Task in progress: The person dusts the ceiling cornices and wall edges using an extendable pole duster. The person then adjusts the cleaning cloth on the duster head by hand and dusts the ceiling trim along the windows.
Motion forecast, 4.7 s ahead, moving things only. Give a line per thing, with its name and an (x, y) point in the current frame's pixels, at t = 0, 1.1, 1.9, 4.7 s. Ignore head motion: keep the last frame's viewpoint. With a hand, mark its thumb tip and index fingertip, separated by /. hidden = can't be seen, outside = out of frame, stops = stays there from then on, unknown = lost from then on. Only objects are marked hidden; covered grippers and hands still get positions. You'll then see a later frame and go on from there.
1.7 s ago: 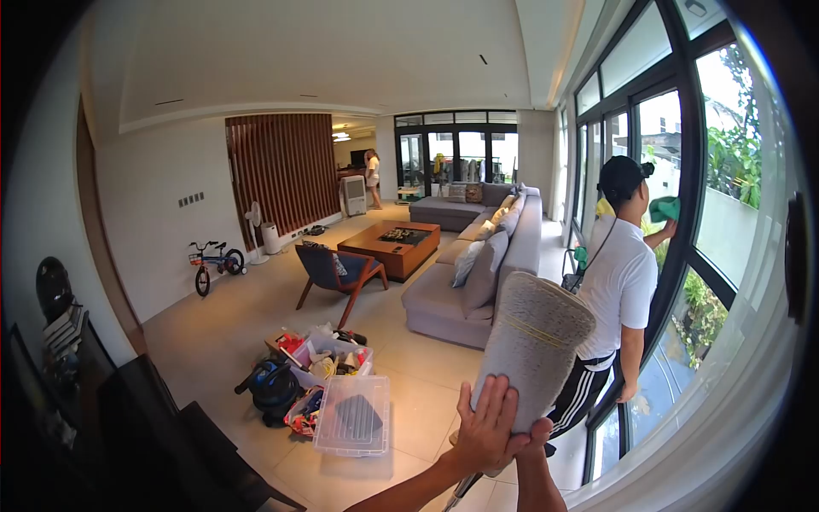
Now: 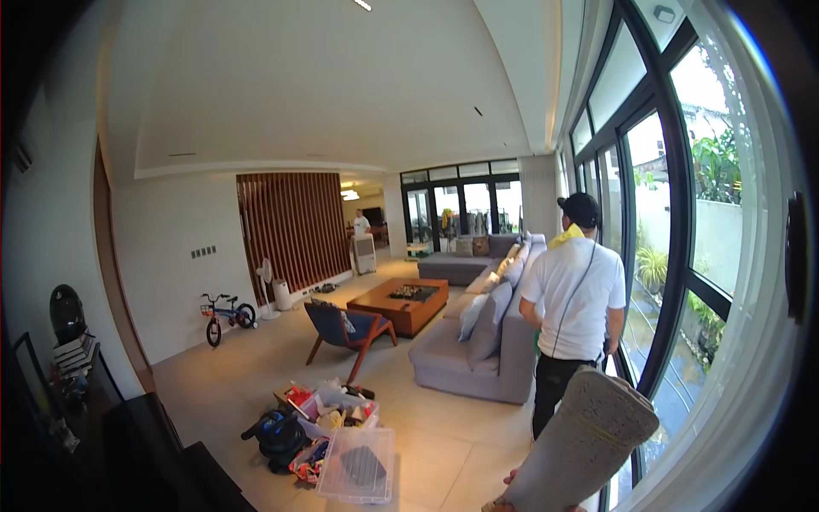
extendable pole duster with grey cloth head: hidden (460, 460) (450, 463) (689, 268)

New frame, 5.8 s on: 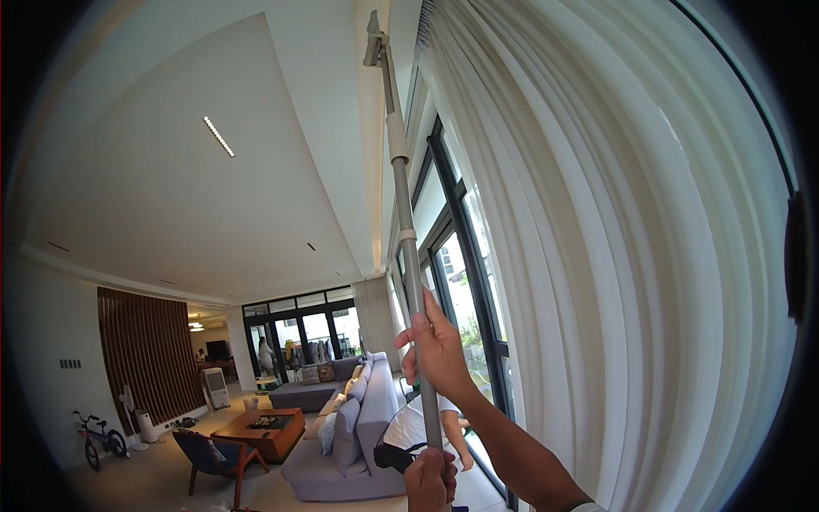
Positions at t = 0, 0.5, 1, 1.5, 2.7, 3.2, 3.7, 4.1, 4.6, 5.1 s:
extendable pole duster with grey cloth head: (412, 269) (396, 247) (398, 235) (401, 243) (413, 312) (386, 247) (389, 263) (392, 255) (398, 241) (400, 258)
left hand: (426, 448)/(440, 469) (417, 426)/(441, 441) (424, 418)/(453, 434) (432, 404)/(455, 419) (418, 387)/(450, 414) (406, 382)/(432, 408) (405, 386)/(429, 410) (395, 316)/(419, 336) (405, 313)/(431, 330) (407, 318)/(427, 344)
right hand: (417, 315)/(419, 289) (401, 266)/(412, 241) (397, 247)/(405, 224) (399, 251)/(405, 226) (398, 236)/(392, 219) (384, 240)/(388, 220) (399, 194)/(401, 188) (380, 188)/(381, 172) (384, 178)/(390, 161) (387, 198)/(389, 180)

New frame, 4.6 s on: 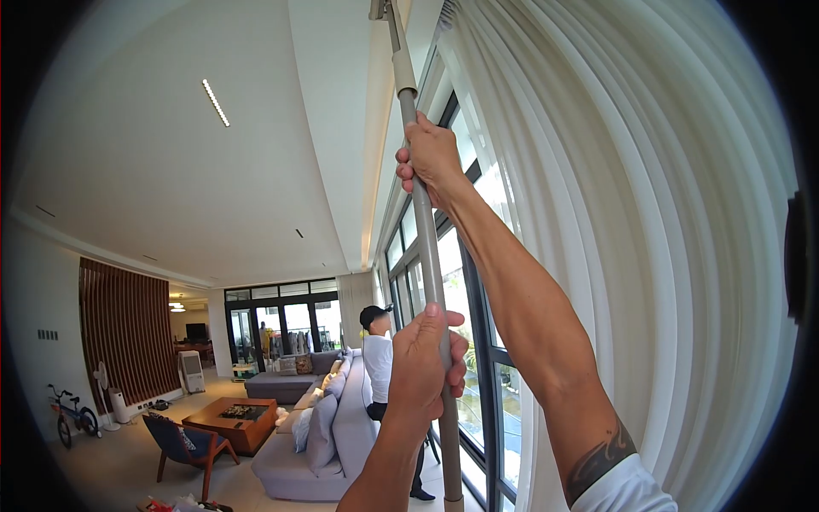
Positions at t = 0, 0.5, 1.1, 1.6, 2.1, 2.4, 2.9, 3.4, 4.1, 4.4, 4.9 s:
extendable pole duster with grey cloth head: (422, 205) (420, 229) (401, 251) (387, 275) (377, 293) (374, 270) (377, 275) (378, 280) (379, 286) stops
left hand: (428, 300)/(458, 326) (425, 309)/(448, 344) (404, 316)/(424, 345) unknown
right hand: (409, 129)/(414, 115) (408, 155)/(410, 138) (391, 189)/(397, 173) unknown

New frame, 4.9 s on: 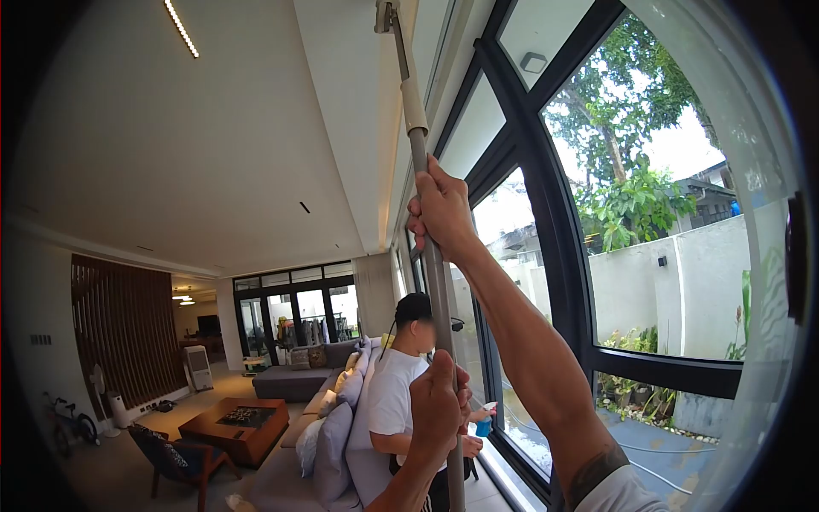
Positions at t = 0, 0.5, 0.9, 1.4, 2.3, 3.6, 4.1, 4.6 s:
extendable pole duster with grey cloth head: (433, 250) (430, 261) (432, 295) (380, 310) (403, 278) (411, 272) (409, 275) (407, 278)
left hand: (437, 349)/(464, 382) (435, 348)/(456, 378) (435, 345)/(455, 375) (400, 372)/(423, 392) (401, 339)/(414, 362) (414, 319)/(426, 335) (412, 318)/(423, 333) (409, 316)/(420, 330)
right hand: (423, 180)/(421, 161) (419, 193)/(418, 175) (416, 199)/(410, 203) (363, 261)/(367, 244) (400, 234)/(404, 218) (407, 238)/(410, 224) (405, 243)/(408, 230) (403, 246)/(406, 234)

